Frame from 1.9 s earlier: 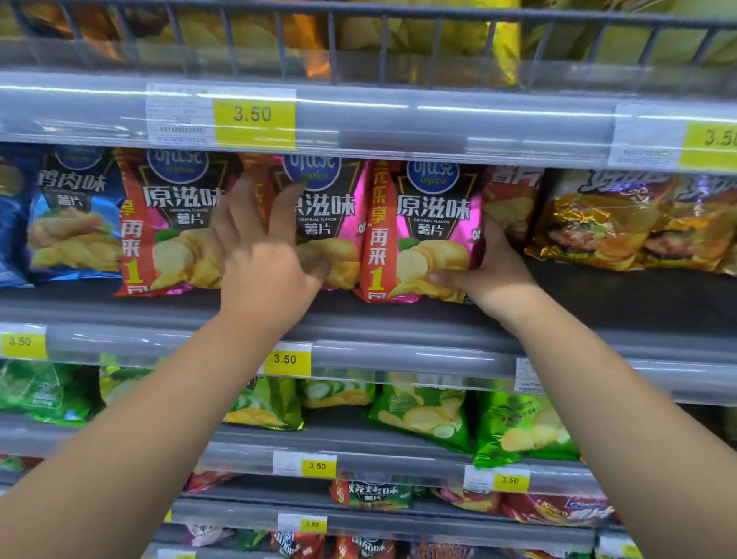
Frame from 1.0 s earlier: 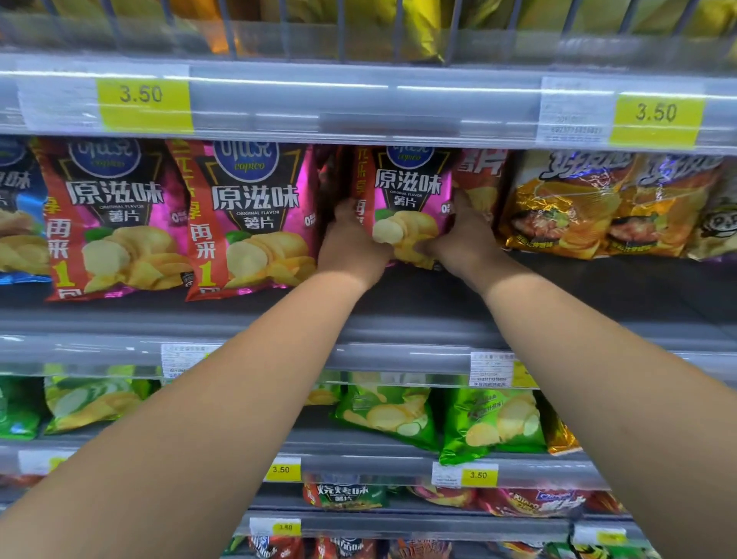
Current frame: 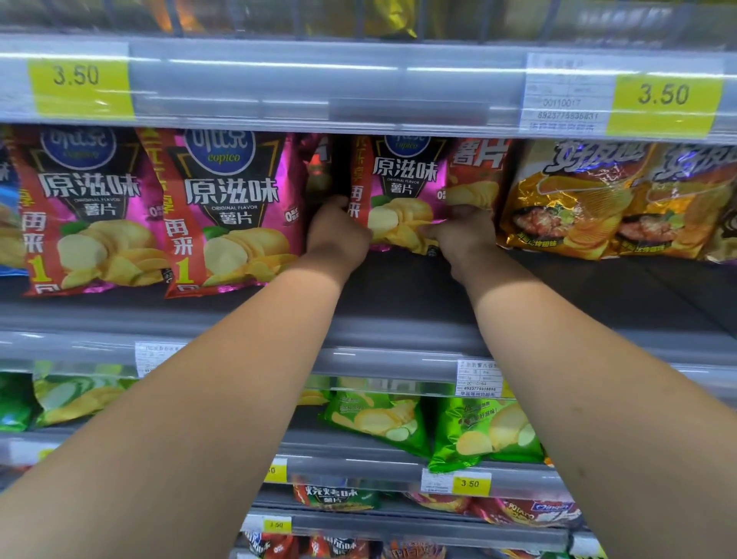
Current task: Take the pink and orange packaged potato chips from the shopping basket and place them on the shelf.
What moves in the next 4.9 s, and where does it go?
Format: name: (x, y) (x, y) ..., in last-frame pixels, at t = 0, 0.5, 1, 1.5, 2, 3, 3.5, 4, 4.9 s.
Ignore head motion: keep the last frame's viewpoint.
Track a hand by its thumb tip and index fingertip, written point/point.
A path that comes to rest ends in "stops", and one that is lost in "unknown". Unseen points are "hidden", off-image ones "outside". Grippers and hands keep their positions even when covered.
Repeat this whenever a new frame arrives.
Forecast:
pink Copico potato chip bag: (398, 194) (407, 192) (413, 194) (413, 194) hidden hidden hidden hidden hidden
left hand: (362, 230)/(360, 209) (393, 237)/(370, 197) (430, 392)/(432, 310) outside unknown
right hand: (419, 225)/(435, 207) (411, 240)/(431, 216) (476, 409)/(526, 349) outside unknown

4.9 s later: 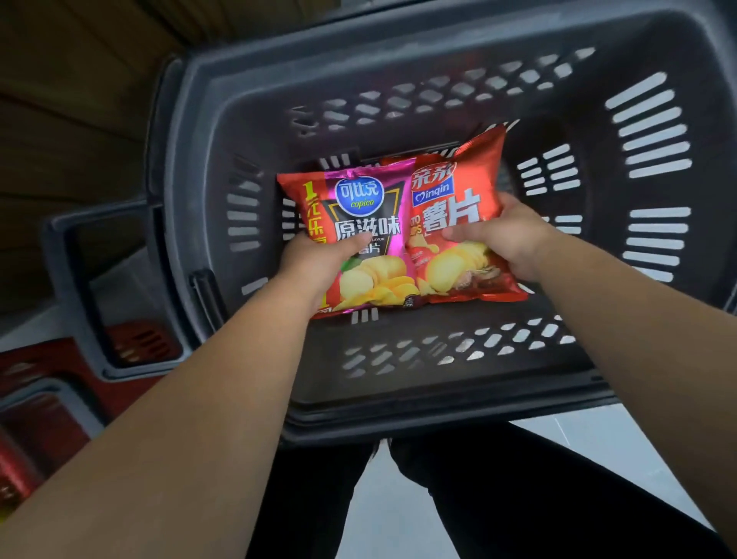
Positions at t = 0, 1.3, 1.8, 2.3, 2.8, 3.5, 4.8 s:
pink Copico potato chip bag: (356, 239) (373, 217) (386, 207) (388, 203) hidden hidden hidden
orange-red Qinqin potato chip bag: (458, 225) (514, 187) (506, 189) (627, 203) hidden hidden hidden
left hand: (368, 235)/(347, 231) (394, 217)/(351, 188) (404, 206)/(372, 178) (431, 197)/(375, 157) unknown
right hand: (436, 236)/(467, 205) (484, 228)/(542, 190) (485, 218)/(507, 181) (652, 232)/(629, 181) unknown

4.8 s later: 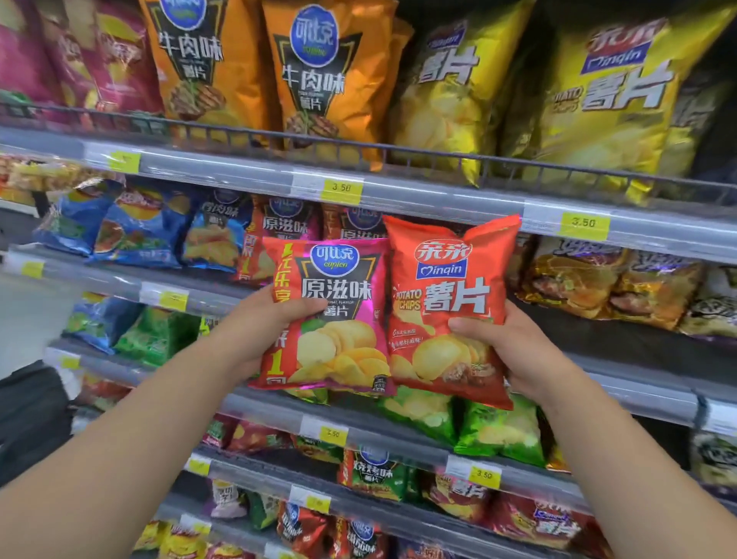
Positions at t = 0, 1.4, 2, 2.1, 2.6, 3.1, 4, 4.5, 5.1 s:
pink Copico potato chip bag: (329, 313) (436, 274) (450, 276) (452, 276) (445, 265) (446, 262) (448, 258) (441, 255) (441, 254)
orange-red Qinqin potato chip bag: (448, 309) (553, 307) (556, 309) (556, 309) (556, 307) (551, 302) (518, 280) (509, 272) (508, 270)
left hand: (328, 304)/(326, 290) (437, 257)/(426, 257) (455, 286)/(430, 253) (452, 302)/(429, 257) (440, 285)/(420, 254) (434, 279)/(406, 235) (446, 284)/(434, 241) (441, 282)/(439, 244) (451, 287)/(446, 243)
right hand: (445, 327)/(449, 293) (564, 297)/(552, 296) (568, 298)/(556, 300) (570, 301)/(554, 300) (569, 295)/(560, 292) (562, 291)/(558, 282) (519, 297)/(545, 274) (507, 290)/(534, 269) (513, 290)/(540, 274)

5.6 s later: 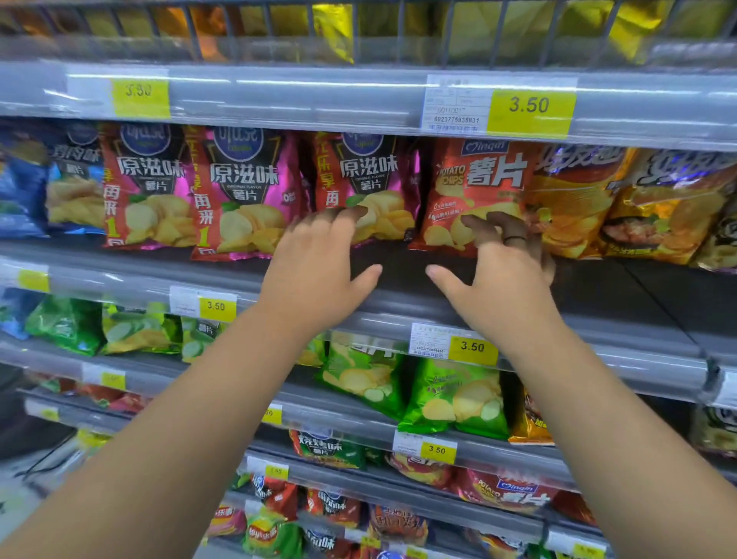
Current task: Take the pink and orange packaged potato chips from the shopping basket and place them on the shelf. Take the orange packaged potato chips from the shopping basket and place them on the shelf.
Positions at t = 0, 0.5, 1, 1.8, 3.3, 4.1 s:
left hand: (372, 265)/(349, 212) (87, 410)/(57, 336) outside unknown
right hand: (425, 264)/(462, 215) (158, 400)/(182, 332) outside unknown

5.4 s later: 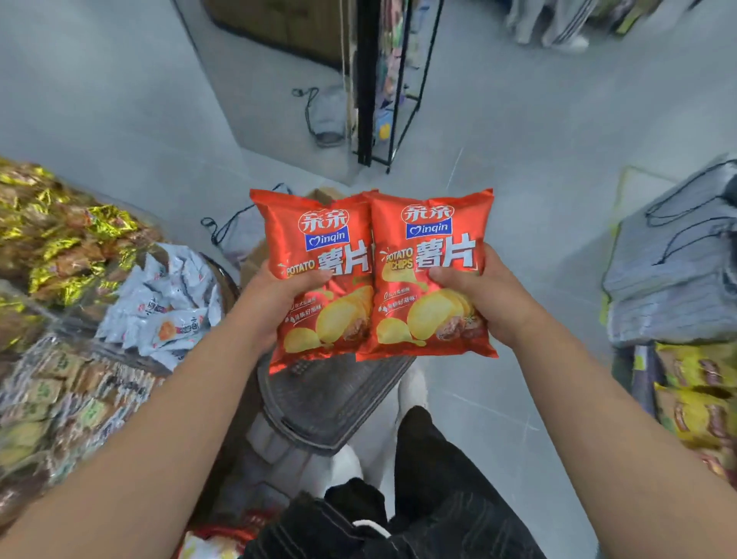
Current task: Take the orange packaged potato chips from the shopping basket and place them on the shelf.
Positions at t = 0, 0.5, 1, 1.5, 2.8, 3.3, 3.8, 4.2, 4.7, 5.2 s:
orange-red Qinqin potato chip bag: (320, 278) (666, 319) outside hidden hidden hidden hidden hidden hidden hidden
orange-red Qinqin potato chip bag: (428, 274) outside outside hidden hidden hidden hidden hidden hidden hidden
left hand: (340, 275)/(324, 250) (705, 348)/(665, 287) outside unknown
right hand: (431, 269)/(451, 242) outside unknown

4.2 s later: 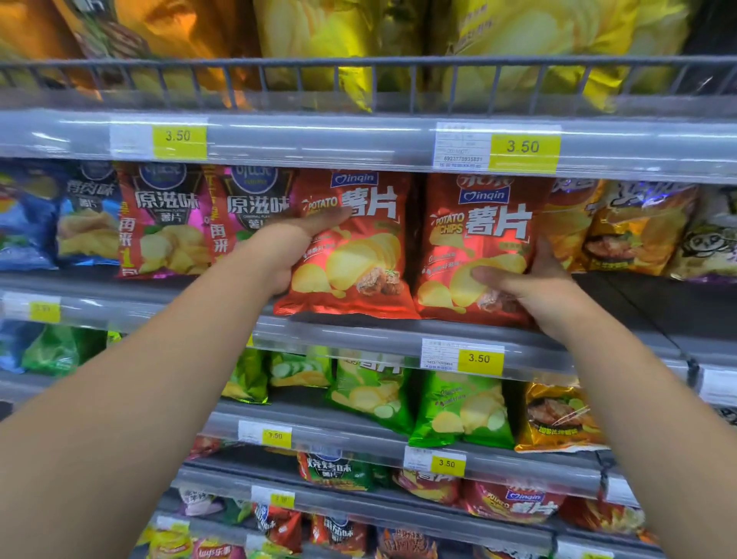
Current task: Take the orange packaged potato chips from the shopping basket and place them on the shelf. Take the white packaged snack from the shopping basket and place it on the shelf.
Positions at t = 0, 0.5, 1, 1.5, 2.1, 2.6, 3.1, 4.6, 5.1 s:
orange-red Qinqin potato chip bag: (349, 241) (359, 235) (365, 232) (369, 230) (362, 231) (362, 231) (362, 231) hidden hidden
left hand: (363, 199)/(333, 211) (368, 202)/(342, 203) (373, 213)/(342, 196) (385, 253)/(318, 189) (390, 283)/(359, 240) (467, 331)/(465, 265) outside/(666, 477) unknown
right hand: (474, 267)/(507, 224) (483, 262)/(522, 214) (481, 262)/(515, 218) (482, 259)/(520, 220) (489, 284)/(528, 245) (533, 338)/(581, 282) outside unknown

